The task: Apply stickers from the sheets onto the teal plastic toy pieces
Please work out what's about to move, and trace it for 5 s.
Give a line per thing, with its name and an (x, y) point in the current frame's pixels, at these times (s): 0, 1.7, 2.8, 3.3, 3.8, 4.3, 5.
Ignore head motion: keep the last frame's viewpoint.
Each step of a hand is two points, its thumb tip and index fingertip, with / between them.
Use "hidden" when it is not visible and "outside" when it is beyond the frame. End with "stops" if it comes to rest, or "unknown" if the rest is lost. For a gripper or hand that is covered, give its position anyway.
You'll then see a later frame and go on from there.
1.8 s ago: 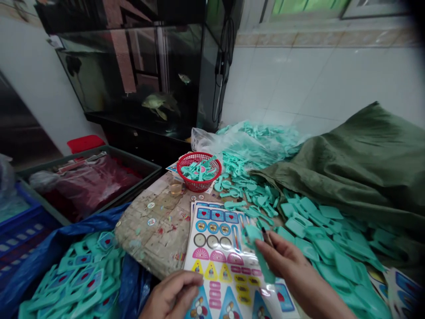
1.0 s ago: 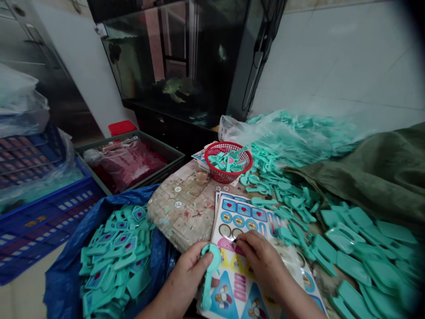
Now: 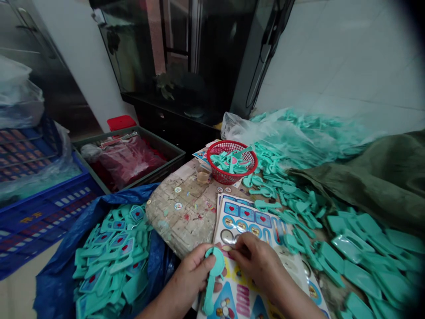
teal round-headed toy piece: (212, 276) (218, 274) (231, 302) (235, 297) (235, 297) (234, 299) (233, 301)
pink semicircle sticker: hidden hidden (262, 271) (243, 286) (239, 282) (237, 281) (235, 282)
small metal tweezers: hidden hidden (284, 279) (266, 289) (263, 287) (260, 287) (257, 290)
left hand: (218, 254)/(222, 252) (241, 277)/(223, 261) (233, 274)/(242, 272) (234, 274)/(242, 262) (234, 277)/(242, 266) stops
right hand: (234, 249)/(238, 254) (271, 282)/(265, 282) (268, 269)/(261, 277) (248, 282)/(251, 302) (246, 278)/(247, 298) (244, 278)/(244, 297) (242, 282)/(242, 294)

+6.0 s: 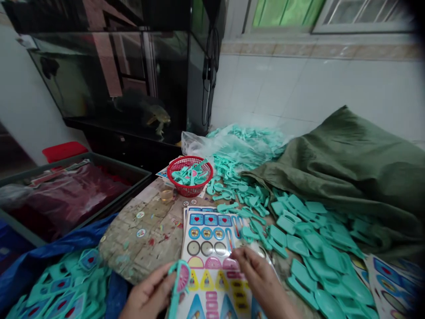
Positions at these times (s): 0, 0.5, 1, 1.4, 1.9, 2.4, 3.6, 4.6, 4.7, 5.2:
teal round-headed toy piece: (177, 287) (150, 237) (147, 246) stops
teal round-headed toy piece: hidden (254, 224) (198, 279) (189, 296) (190, 291) (190, 290) (190, 291) (197, 289) (198, 289) (188, 297)
pink semicircle sticker: (183, 277) (154, 234) stops
pink semicircle sticker: (212, 263) (212, 263) (212, 263) (212, 263) (212, 263) (212, 263) (211, 265) (202, 273) stops
left hand: (177, 271)/(183, 263) (154, 233)/(152, 224) (201, 268)/(204, 258) (191, 268)/(196, 265) (192, 267)/(199, 264) (193, 267)/(199, 264) (194, 266)/(200, 266) (192, 271)/(201, 260) (194, 273)/(201, 260) (191, 275)/(193, 269)
right hand: (236, 248)/(230, 260) (257, 234)/(255, 234) (203, 301)/(203, 296) (223, 253)/(221, 263) (218, 255)/(219, 262) (219, 253)/(221, 260) (216, 254)/(218, 262) (207, 268)/(214, 282) (207, 266)/(214, 280) (212, 270)/(218, 282)

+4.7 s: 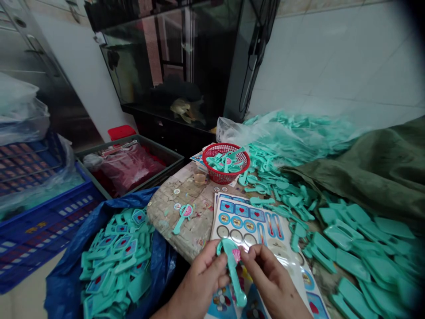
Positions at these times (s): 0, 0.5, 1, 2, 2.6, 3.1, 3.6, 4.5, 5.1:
teal round-headed toy piece: (232, 268) (221, 271) (216, 270) (231, 290) stops
pink semicircle sticker: (236, 254) (238, 257) (239, 286) (246, 267) (237, 270) stops
small metal tweezers: hidden hidden hidden (267, 273) (260, 277) (257, 276) (257, 277) stops
left hand: (229, 253)/(235, 243) (226, 254)/(226, 249) (232, 273)/(223, 263) (230, 266)/(242, 261) (235, 272)/(243, 264) (234, 272)/(240, 262) stops
right hand: (242, 251)/(247, 266) (246, 255)/(250, 268) (248, 285)/(248, 288) (254, 267)/(260, 284) (244, 266)/(247, 286) (243, 268)/(244, 286) (243, 268)/(243, 284) (243, 269)/(246, 289) (243, 273)/(242, 283)

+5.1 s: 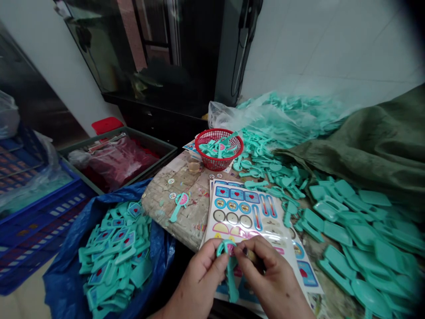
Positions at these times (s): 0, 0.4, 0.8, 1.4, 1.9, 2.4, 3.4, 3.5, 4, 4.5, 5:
teal round-headed toy piece: (230, 268) (228, 267) (221, 272) (223, 260) (222, 257) (223, 258) (227, 258) (227, 259) (226, 250) (225, 246) (225, 247)
pink semicircle sticker: (231, 250) (230, 251) (228, 247) (225, 241) (224, 239) (225, 238) (227, 238) (227, 239) (224, 236) stops
small metal tweezers: (250, 254) (243, 257) (240, 257) hidden hidden hidden hidden hidden hidden hidden hidden
left hand: (228, 254)/(234, 241) (232, 256)/(236, 251) (228, 257)/(228, 262) (226, 238)/(228, 235) (222, 236)/(226, 235) (223, 236)/(227, 236) (223, 236)/(229, 233) (224, 236)/(230, 232) (219, 237)/(224, 228) (218, 237)/(222, 229) (217, 239)/(220, 230)
right hand: (239, 250)/(238, 260) (239, 255)/(235, 259) (238, 258)/(244, 254) (262, 230)/(261, 236) (251, 227)/(249, 233) (249, 227)/(250, 233) (233, 246)/(242, 255) (233, 245)/(242, 255) (233, 242)/(241, 250) (232, 239)/(239, 250) (230, 239)/(238, 250)

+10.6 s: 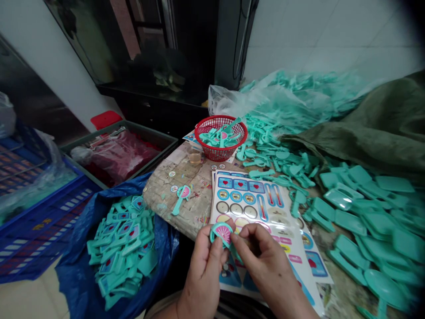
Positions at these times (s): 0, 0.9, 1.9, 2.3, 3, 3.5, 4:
teal round-headed toy piece: (225, 240) (224, 241) (223, 245) (226, 245) (228, 250) (230, 256) (233, 262)
pink semicircle sticker: (223, 233) (223, 233) (219, 232) (222, 233) (224, 236) (229, 240) (231, 244)
small metal tweezers: hidden hidden (231, 233) (238, 235) (241, 239) (240, 242) (243, 248)
left hand: (219, 236)/(223, 226) (224, 237)/(225, 228) (221, 231)/(224, 224) (218, 232)/(224, 221) (219, 234)/(226, 222) (225, 244)/(232, 230) (228, 249)/(235, 237)
right hand: (234, 236)/(241, 242) (234, 236)/(241, 242) (241, 239)/(235, 237) (245, 240)/(242, 240) (237, 245)/(240, 244) (231, 246)/(234, 242) (233, 250)/(235, 248)

